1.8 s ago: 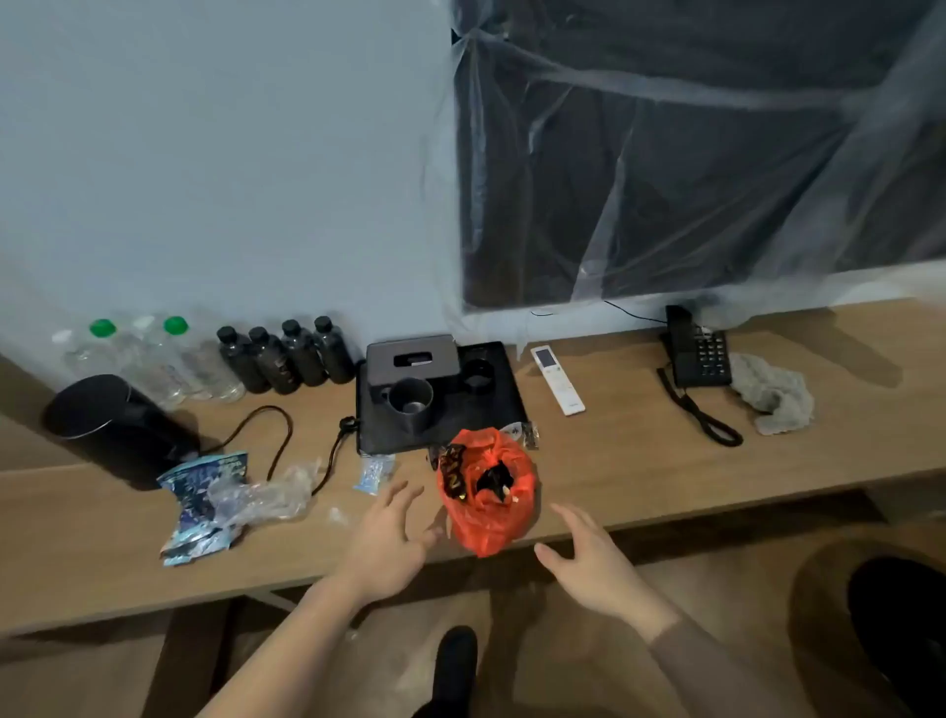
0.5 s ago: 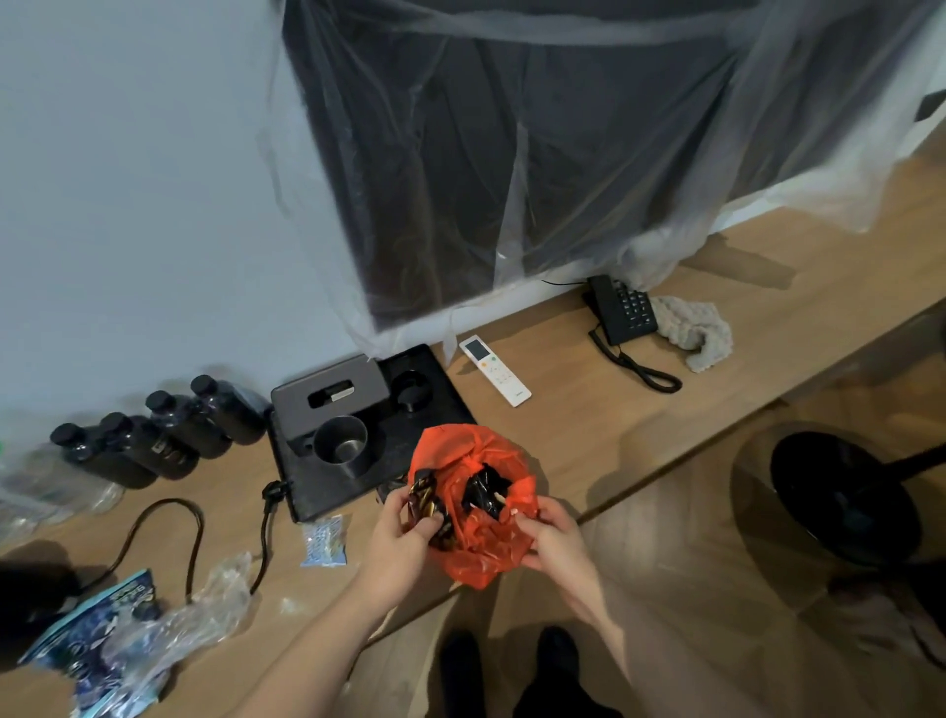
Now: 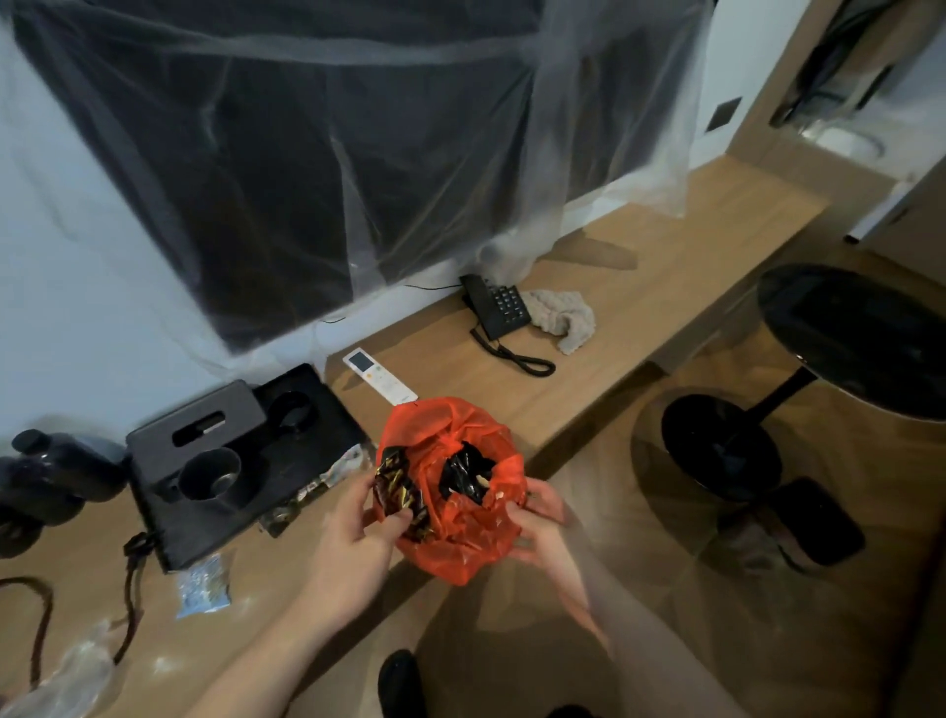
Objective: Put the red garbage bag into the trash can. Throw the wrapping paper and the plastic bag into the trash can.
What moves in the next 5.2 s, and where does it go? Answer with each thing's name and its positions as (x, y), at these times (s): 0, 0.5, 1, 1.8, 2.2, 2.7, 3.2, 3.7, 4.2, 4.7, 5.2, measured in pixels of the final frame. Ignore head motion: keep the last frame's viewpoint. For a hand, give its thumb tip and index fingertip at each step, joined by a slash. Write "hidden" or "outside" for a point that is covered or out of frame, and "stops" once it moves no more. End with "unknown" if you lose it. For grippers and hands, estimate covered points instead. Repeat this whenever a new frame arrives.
red garbage bag: (448, 489) (734, 530) (820, 482) (921, 499) (926, 523) (884, 527) (835, 523) (798, 527) (798, 527) (798, 527) hidden
left hand: (410, 505)/(407, 465) (725, 546)/(716, 512) (837, 483)/(824, 455) outside/(940, 480) outside/(940, 508) (901, 517)/(890, 506) (857, 509)/(829, 502) (830, 524)/(794, 511) (919, 488)/(868, 464) outside outside
right hand: (506, 501)/(505, 484) (824, 569)/(810, 543) (903, 510)/(889, 491) outside outside outside/(945, 519) (892, 522)/(883, 515) (871, 530)/(862, 525) outside/(927, 444) outside outside

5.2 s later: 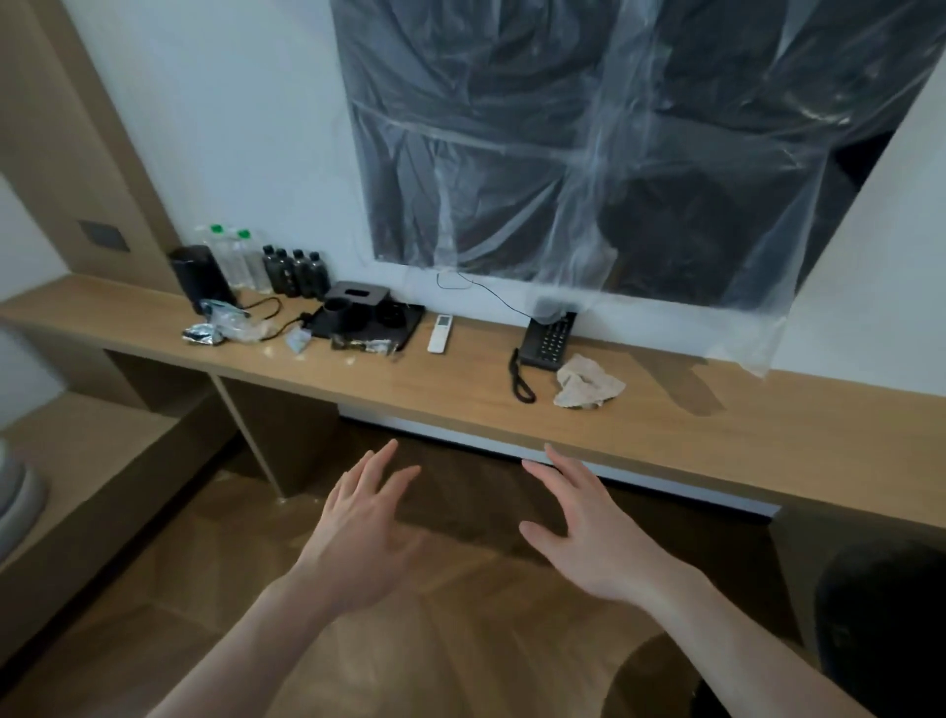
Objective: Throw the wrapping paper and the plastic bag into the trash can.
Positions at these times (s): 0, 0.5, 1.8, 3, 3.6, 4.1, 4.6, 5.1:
small light-blue wrapper: (297, 340) (297, 340) (297, 340) (299, 337) (287, 324) (266, 302) (245, 298) (276, 317)
long black-and-gold wrapper: (362, 345) (362, 345) (362, 345) (360, 346) (346, 333) (310, 304) (288, 305) (310, 339)
left hand: (434, 526)/(419, 454) (305, 425)/(288, 370) (219, 328)/(225, 309) (294, 342)/(301, 342) (286, 330)/(291, 326) (268, 308)/(273, 299) (235, 314)/(249, 293) (248, 339)/(278, 317)
right hand: (518, 520)/(521, 452) (404, 407)/(407, 360) (283, 330)/(297, 315) (377, 347)/(378, 342) (362, 334)/(356, 330) (323, 306)/(319, 302) (290, 312)/(289, 309) (302, 356)/(299, 349)

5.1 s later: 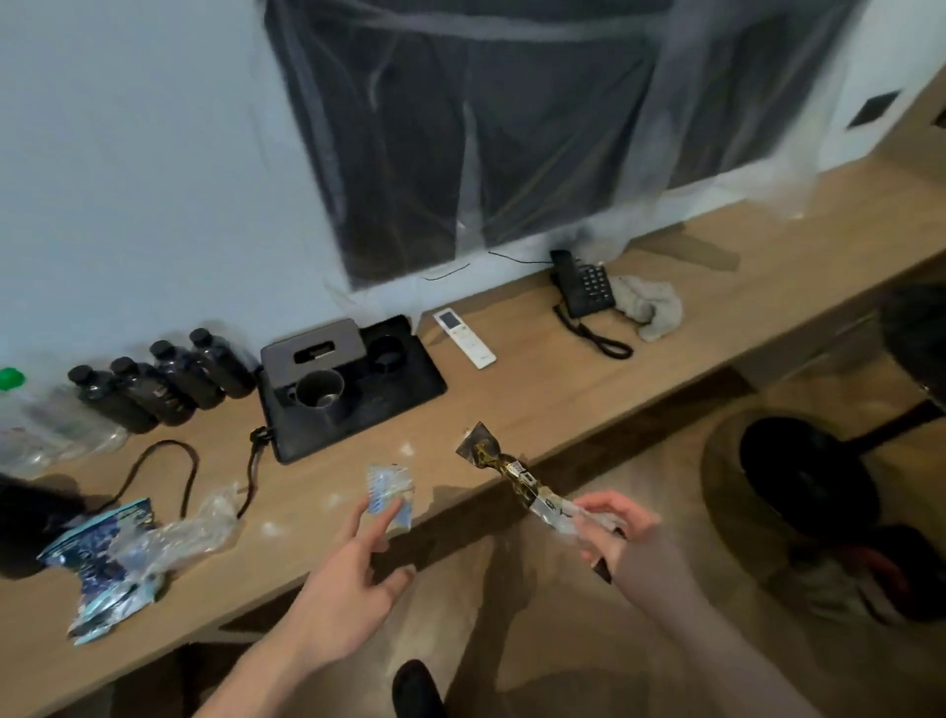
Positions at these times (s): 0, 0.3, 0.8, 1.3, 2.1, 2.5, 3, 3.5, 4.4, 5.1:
small light-blue wrapper: (390, 493) (664, 506) (881, 531) outside outside outside outside outside hidden hidden
long black-and-gold wrapper: (529, 487) (838, 569) outside outside outside outside outside outside hidden hidden
left hand: (419, 568)/(406, 491) (672, 581)/(646, 498) (859, 621)/(834, 527) outside outside outside outside/(940, 555) outside outside outside
right hand: (577, 525)/(570, 521) (873, 620)/(881, 623) outside outside outside outside outside outside outside outside

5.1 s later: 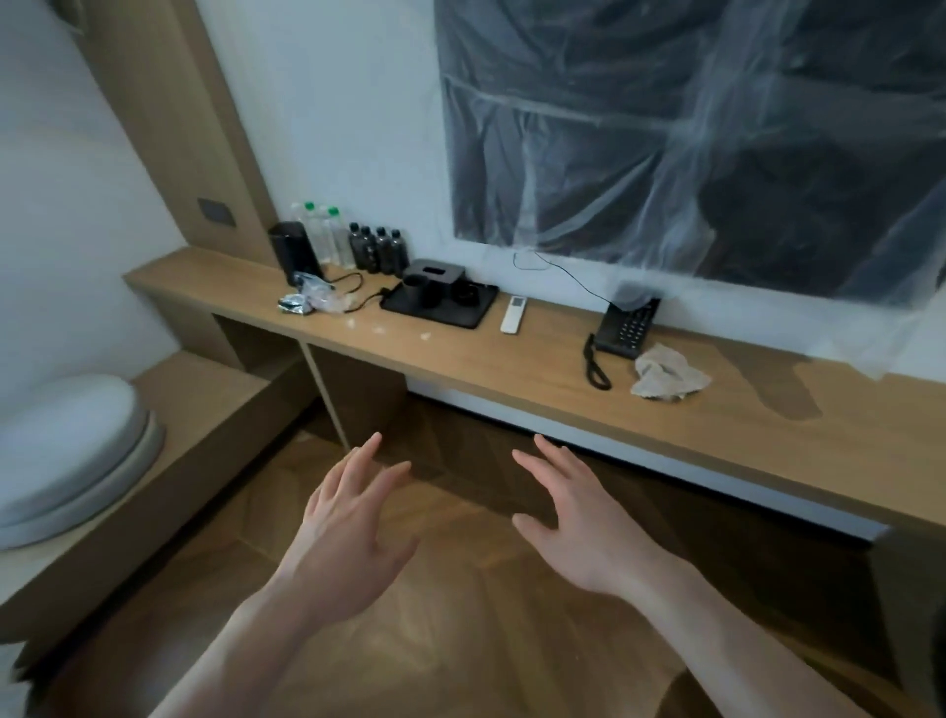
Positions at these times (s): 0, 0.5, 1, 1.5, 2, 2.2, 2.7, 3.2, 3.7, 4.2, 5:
blue snack bag: (299, 296) (299, 296) (299, 296) (299, 296) (299, 296) (299, 296) (299, 296) (307, 291) (300, 283) (310, 271) (397, 328)
clear plastic bag: (330, 299) (330, 299) (330, 299) (330, 299) (330, 299) (330, 299) (330, 299) (330, 295) (333, 265) (335, 281) (399, 377)
left hand: (424, 528)/(414, 456) (360, 375)/(347, 327) (255, 351)/(226, 319) (201, 298)/(189, 283) (245, 278)/(241, 268) (251, 269)/(249, 261) (278, 275)/(279, 277) (289, 292)/(298, 294) (278, 276)/(291, 289) (284, 273)/(300, 261) (352, 336)/(388, 319)
right hand: (510, 512)/(511, 441) (438, 375)/(435, 332) (349, 332)/(341, 302) (293, 294)/(300, 267) (302, 284)/(312, 268) (309, 281)/(316, 270) (310, 288)/(317, 280) (313, 296)/(325, 295) (303, 272)/(328, 265) (303, 292)/(330, 284) (342, 394)/(382, 391)

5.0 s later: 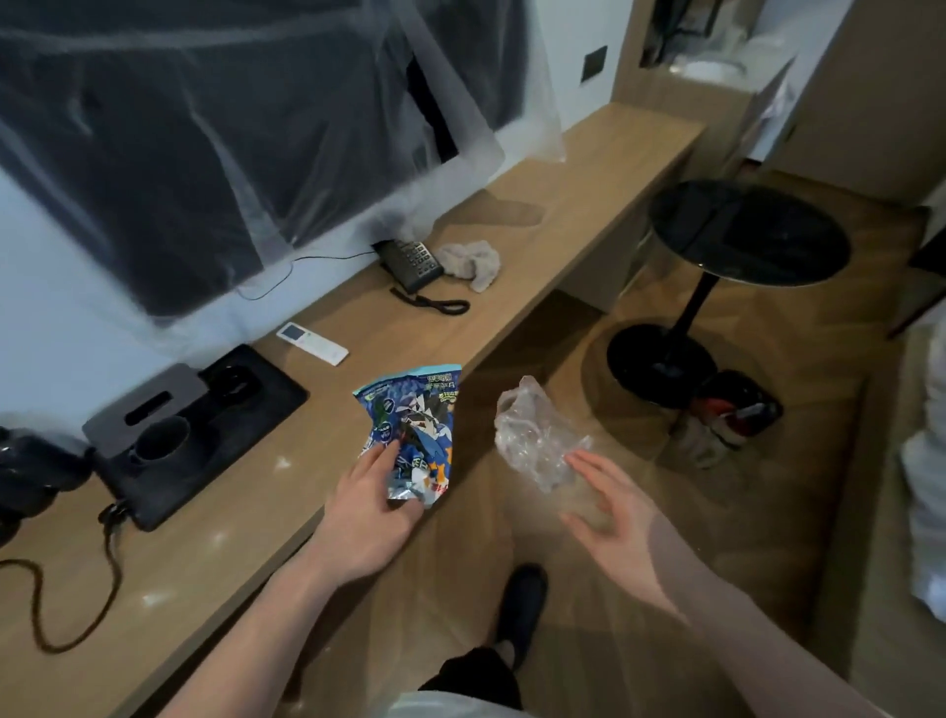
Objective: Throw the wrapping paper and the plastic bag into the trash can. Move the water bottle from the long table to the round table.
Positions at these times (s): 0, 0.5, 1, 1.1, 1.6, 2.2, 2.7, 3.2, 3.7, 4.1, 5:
blue snack bag: (412, 431) (534, 330) (684, 282) (700, 288) (713, 307) (752, 289) (775, 334) (742, 398) (750, 368) stops
clear plastic bag: (535, 434) (640, 328) (775, 324) (791, 324) (814, 324) (830, 310) (829, 340) (756, 372) (774, 372) hidden hidden
left hand: (419, 496)/(397, 436) (544, 364)/(526, 335) (690, 313)/(669, 281) (710, 316)/(685, 287) (746, 326)/(703, 316) (774, 303)/(739, 294) (805, 353)/(794, 347) (769, 414)/(751, 415) (782, 384)/(759, 392) (775, 397)/(749, 395) (766, 250)/(725, 225)
right hand: (563, 513)/(570, 453) (658, 391)/(666, 345) (788, 372)/(798, 341) (812, 370)/(816, 337) (853, 352)/(839, 328) (863, 324)/(847, 316) (865, 347)/(841, 344) (778, 386)/(762, 383) (798, 378)/(782, 373) (796, 358)/(774, 349) (790, 224)/(749, 202)

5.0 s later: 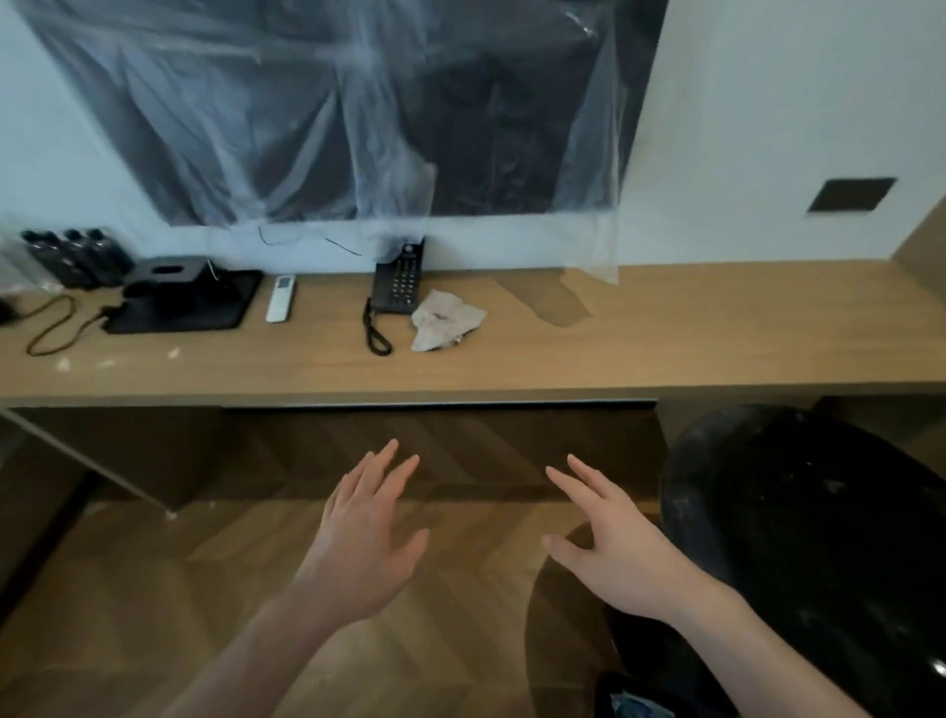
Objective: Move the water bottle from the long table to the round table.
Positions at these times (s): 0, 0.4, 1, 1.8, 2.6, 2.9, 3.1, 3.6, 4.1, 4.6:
left hand: (431, 521)/(415, 444) (294, 455)/(261, 388) (147, 421)/(97, 379) outside outside outside outside outside outside outside
right hand: (539, 534)/(547, 460) (398, 442)/(396, 378) (245, 362)/(224, 322) (120, 355)/(125, 316) (37, 278)/(34, 253) outside outside outside outside outside

